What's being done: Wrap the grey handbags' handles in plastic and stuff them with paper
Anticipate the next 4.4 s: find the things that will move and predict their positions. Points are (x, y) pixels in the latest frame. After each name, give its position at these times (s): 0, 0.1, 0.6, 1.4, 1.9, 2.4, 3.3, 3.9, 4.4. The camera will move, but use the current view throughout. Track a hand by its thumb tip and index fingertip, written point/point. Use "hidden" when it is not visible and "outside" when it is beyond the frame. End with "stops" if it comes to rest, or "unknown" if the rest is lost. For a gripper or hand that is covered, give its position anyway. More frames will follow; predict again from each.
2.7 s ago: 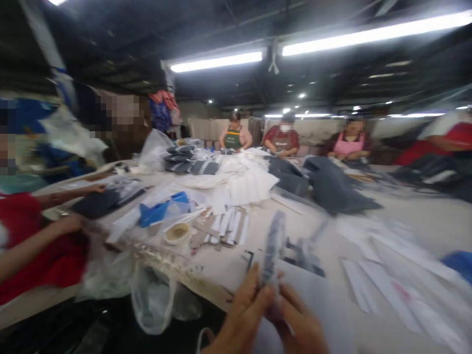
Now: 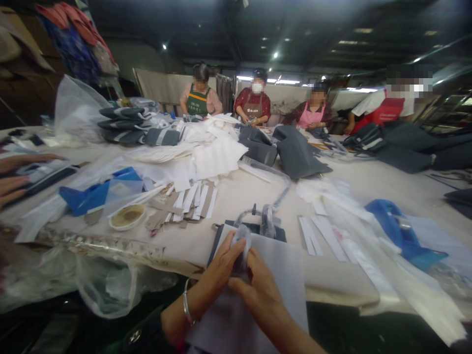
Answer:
plastic-wrapped grey bag strap: (242, 250) (241, 247) (241, 248) (236, 253) (234, 256) (235, 256) (227, 259) (228, 258) (228, 262)
small white foam wrap: hidden hidden outside outside (217, 303) (232, 299) (215, 300) (217, 301) (213, 305)
left hand: (242, 242)/(248, 237) (241, 243)/(247, 237) (231, 233)/(231, 231) outside (217, 276)/(220, 265) (236, 272)/(234, 266) (223, 282)/(233, 280) (220, 274)/(226, 293) (220, 285)/(225, 294)
right hand: (237, 276)/(231, 254) (239, 269)/(232, 257) (237, 267)/(234, 267) (230, 276)/(226, 276) (233, 280)/(229, 285) (241, 276)/(240, 261) (226, 293)/(225, 290) (231, 294)/(229, 287) (229, 295)/(227, 291)

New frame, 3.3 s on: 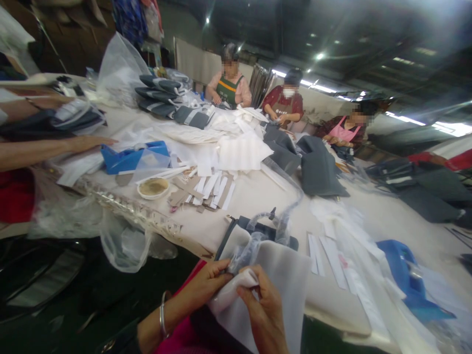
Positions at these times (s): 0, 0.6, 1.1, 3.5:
left hand: (239, 275)/(246, 275) (237, 267)/(238, 285) (237, 278)/(238, 286) unknown
right hand: (241, 285)/(239, 283) (244, 288)/(242, 281) (243, 288)/(241, 284) (318, 265)/(311, 250)

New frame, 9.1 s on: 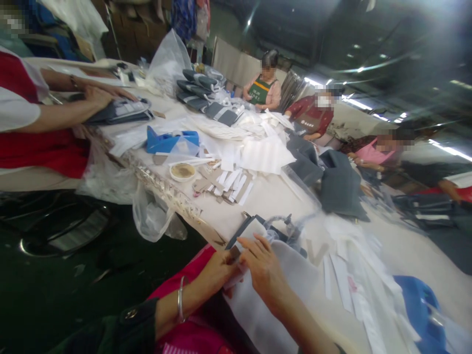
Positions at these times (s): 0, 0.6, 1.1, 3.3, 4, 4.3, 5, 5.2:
plastic-wrapped grey bag strap: (243, 258) (241, 258) (240, 260) hidden (249, 256) (250, 257) (256, 251) (255, 250)
small white foam wrap: (237, 269) (237, 272) (234, 274) hidden (251, 265) (251, 265) (246, 265) (245, 264)
cardboard strip: (237, 252) (236, 255) (235, 257) hidden (248, 266) stops
right hand: (248, 256)/(240, 266) (247, 256)/(242, 256) (236, 255)/(239, 263) outside (247, 269)/(245, 285) (248, 273)/(244, 285) (252, 273)/(258, 267) (253, 268)/(257, 265)

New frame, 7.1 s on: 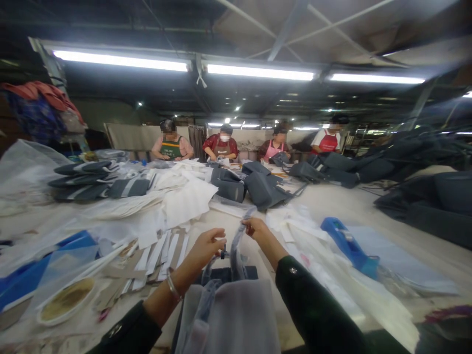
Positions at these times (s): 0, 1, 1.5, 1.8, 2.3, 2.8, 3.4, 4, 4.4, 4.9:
plastic-wrapped grey bag strap: (239, 236) (210, 188) (234, 280) (228, 295) (229, 300) (223, 311) (239, 306) (228, 322) (222, 320) (221, 345)
left hand: (228, 240)/(227, 232) (224, 231)/(224, 228) outside/(213, 334) (220, 331)/(229, 300) (234, 326)/(239, 333) (237, 297)/(238, 303) (243, 304)/(251, 313) (238, 285)/(245, 292) (232, 272)/(238, 270) (234, 259)/(233, 252)
right hand: (243, 210)/(241, 212) (200, 203)/(187, 207) (241, 214)/(224, 214) (237, 214)/(218, 212) (248, 212)/(230, 204) (226, 254)/(224, 264) (237, 242)/(231, 252) (226, 278)/(223, 284) outside/(215, 353) outside

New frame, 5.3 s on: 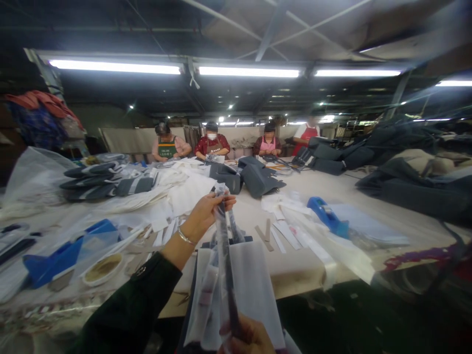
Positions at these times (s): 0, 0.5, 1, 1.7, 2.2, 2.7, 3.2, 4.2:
plastic-wrapped grey bag strap: (225, 258) (242, 252) (233, 229) (226, 233) (236, 239) (231, 233) (229, 245) (221, 267)
left hand: (226, 195)/(228, 193) (249, 253)/(249, 258) (238, 240)/(240, 239) (232, 244)/(237, 232) (237, 258)/(244, 248) (234, 266)/(239, 254) (235, 276)/(239, 259) (229, 298)/(238, 290)
right hand: (229, 338)/(223, 332) (236, 272)/(234, 273) (248, 262)/(239, 269) (246, 263)/(235, 250) (248, 257)/(241, 249) (241, 274)/(243, 288) (236, 287)/(237, 297) (233, 320)/(228, 339)

